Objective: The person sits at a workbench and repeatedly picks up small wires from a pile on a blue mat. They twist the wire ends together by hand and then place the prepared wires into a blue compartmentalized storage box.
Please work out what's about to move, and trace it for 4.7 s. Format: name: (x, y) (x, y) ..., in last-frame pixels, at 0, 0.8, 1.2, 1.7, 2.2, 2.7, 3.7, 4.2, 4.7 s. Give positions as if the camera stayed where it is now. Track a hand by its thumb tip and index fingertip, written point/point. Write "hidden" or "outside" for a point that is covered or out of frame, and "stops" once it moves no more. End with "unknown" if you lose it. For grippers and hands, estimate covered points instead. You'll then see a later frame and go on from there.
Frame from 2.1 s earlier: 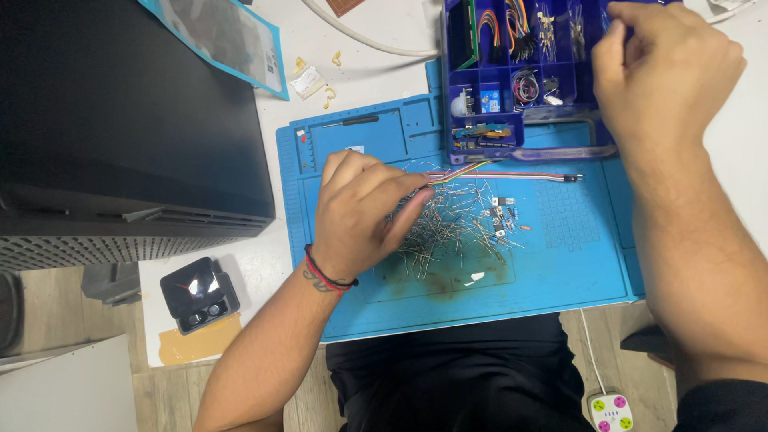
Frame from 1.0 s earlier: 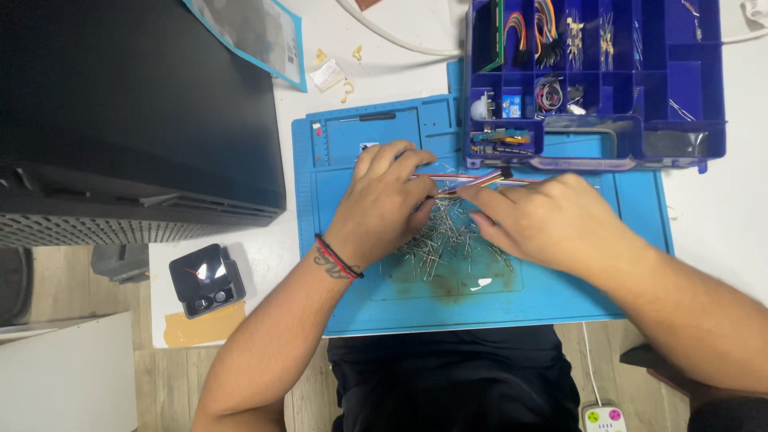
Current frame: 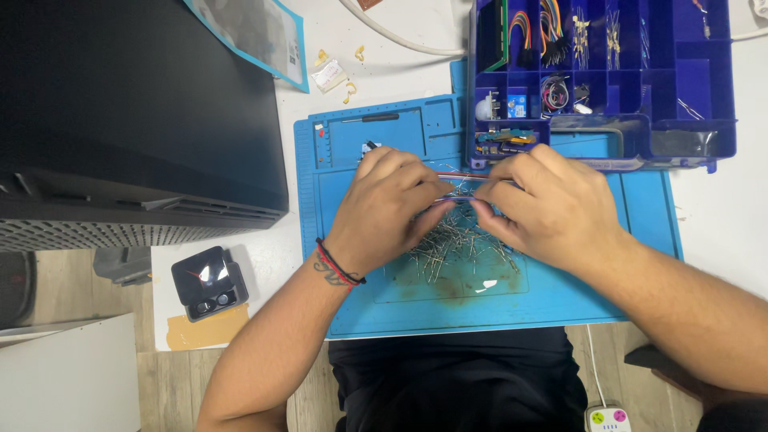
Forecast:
left hand: (448, 204)/(447, 188) (451, 198)/(452, 179) (458, 215)/(444, 193) (467, 216)/(464, 185) (465, 210)/(469, 201) (464, 214)/(465, 205) (464, 215)/(464, 211) (458, 210)/(461, 206) (456, 210)/(461, 205)
right hand: (479, 193)/(490, 196) (484, 189)/(486, 197) (471, 215)/(480, 216) (476, 214)/(476, 192) (479, 212)/(483, 191) (474, 211)/(469, 194) (475, 211)/(473, 216) (490, 196)/(488, 196) (483, 218)/(478, 195)

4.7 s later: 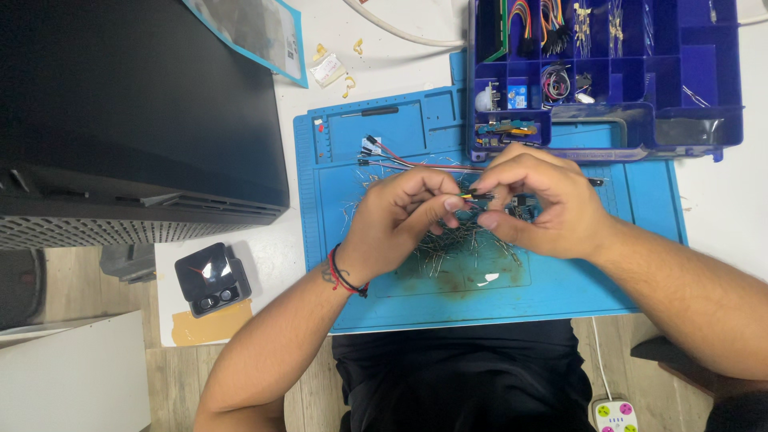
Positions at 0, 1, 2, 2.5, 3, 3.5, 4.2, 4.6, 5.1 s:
short rainbow jumper wire bundle: (463, 198) (467, 196) (468, 197) (468, 202) (467, 201) (467, 198) (441, 201) (453, 210) (472, 209)
left hand: (455, 204)/(460, 200) (460, 201)/(462, 201) (462, 201)/(473, 187) (462, 209)/(473, 205) (459, 207)/(469, 206) (460, 205)/(475, 186) (441, 179)/(438, 166) (445, 180)/(465, 171) (457, 232)/(487, 183)
right hand: (483, 213)/(478, 189) (471, 201)/(475, 194) (474, 198)/(481, 187) (474, 202)/(474, 196) (473, 209)/(477, 188) (476, 192)/(474, 188) (469, 202)/(457, 196) (461, 217)/(442, 231) (465, 213)/(460, 219)

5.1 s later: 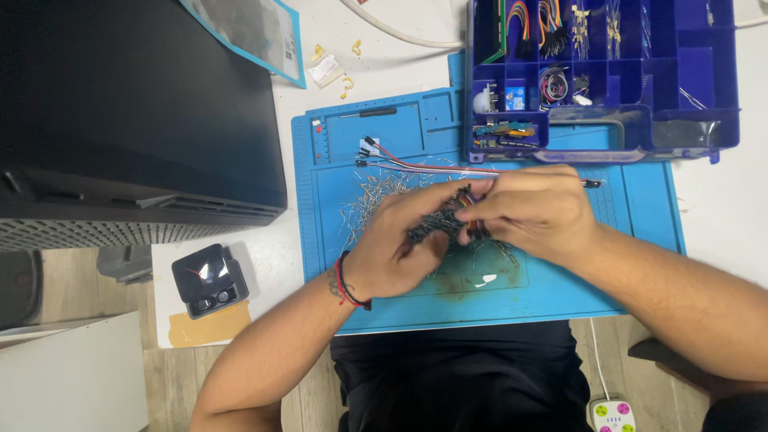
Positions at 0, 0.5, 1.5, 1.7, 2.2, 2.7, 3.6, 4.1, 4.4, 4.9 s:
short rainbow jumper wire bundle: (469, 210) (466, 209) (472, 190) (476, 189) (472, 203) (483, 225) (537, 76) (511, 53) (500, 43) (485, 30)
left hand: (455, 233)/(484, 184) (478, 221)/(487, 187) (454, 198)/(463, 164) (452, 194)/(468, 167) (456, 207)/(474, 190) (473, 228)/(490, 211) (449, 194)/(459, 170) (437, 194)/(443, 177) (437, 193)/(440, 179) (435, 193)/(441, 185)
right hand: (462, 214)/(457, 220) (456, 210)/(475, 205) (472, 187)/(474, 182) (472, 185)/(476, 182) (471, 198)/(469, 195) (477, 217)/(473, 214) (552, 72)/(579, 34) (532, 17)/(527, 22) (532, 9)/(520, 11) (527, 47)/(519, 36)

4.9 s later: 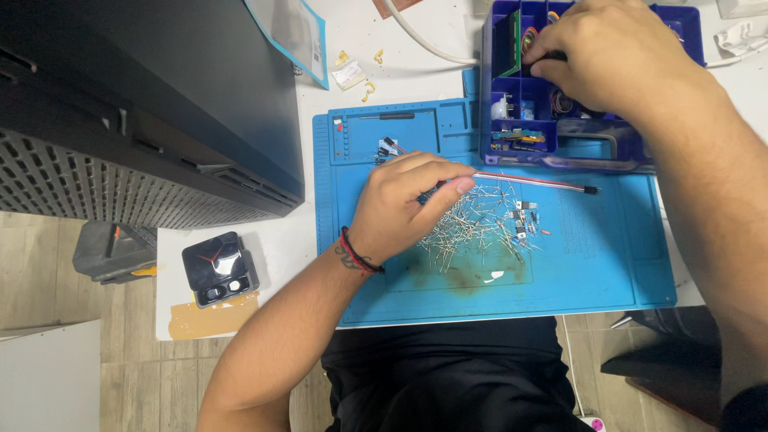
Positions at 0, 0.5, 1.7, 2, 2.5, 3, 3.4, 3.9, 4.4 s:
left hand: (467, 183)/(470, 177) (467, 185)/(469, 179) (467, 184)/(469, 183) (459, 174)/(459, 171) (455, 169)/(451, 166) (455, 172)/(454, 169) (432, 204)/(460, 175) (463, 240)/(470, 206) (463, 218)/(459, 208)
right hand: (539, 67)/(531, 58) (533, 67)/(533, 41) (528, 47)/(529, 38) (530, 53)/(532, 48) (524, 59)/(530, 46) unknown

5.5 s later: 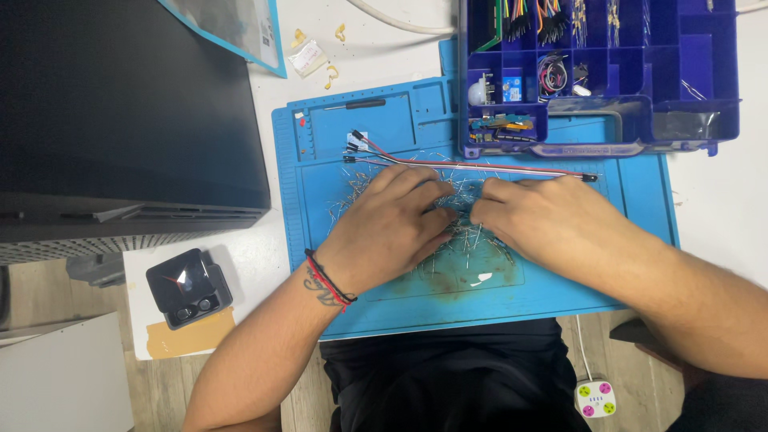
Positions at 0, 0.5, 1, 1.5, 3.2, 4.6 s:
small LED with wire legs: hidden hidden hidden (472, 217) hidden outside
left hand: (452, 234)/(448, 215) (451, 233)/(445, 213) (470, 250)/(447, 217) (456, 221)/(459, 213) (454, 209)/(445, 211) (446, 208)/(449, 193)
right hand: (505, 218)/(499, 220) (489, 211)/(479, 205) (489, 216)/(462, 183) (478, 218)/(459, 199) outside/(749, 30) (474, 203)/(483, 197)

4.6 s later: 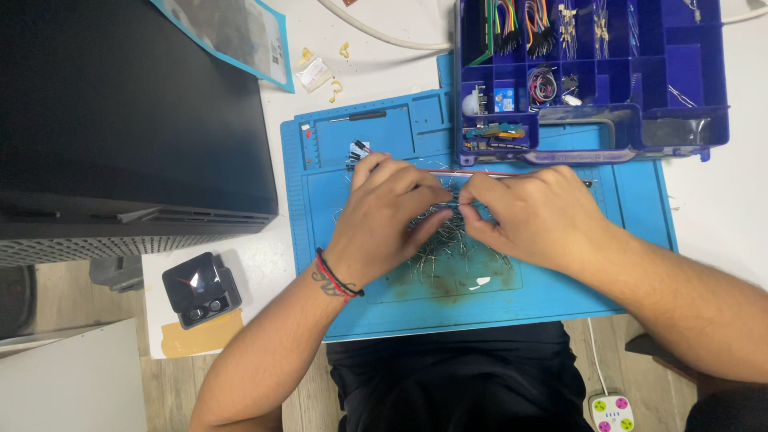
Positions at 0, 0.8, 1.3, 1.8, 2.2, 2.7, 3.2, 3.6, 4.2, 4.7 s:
small component with thin wire leads: (454, 204) (439, 193) (451, 197) (453, 199) (453, 201) (452, 202) (446, 195) (454, 200) stops
left hand: (444, 213)/(446, 198) (439, 197)/(438, 194) (445, 200)/(450, 190) (446, 201)/(451, 194) (441, 201)/(443, 196) (441, 202)/(444, 194) (433, 198)/(436, 190) (445, 204)/(447, 199) stops
right hand: (472, 208)/(481, 202) (465, 220)/(465, 204) (454, 189)/(451, 192) (455, 193)/(457, 195) (450, 207)/(459, 201) (455, 198)/(456, 205) (467, 195)/(466, 204) (460, 199)/(460, 189) (457, 199)/(459, 200) (458, 192)/(461, 190)

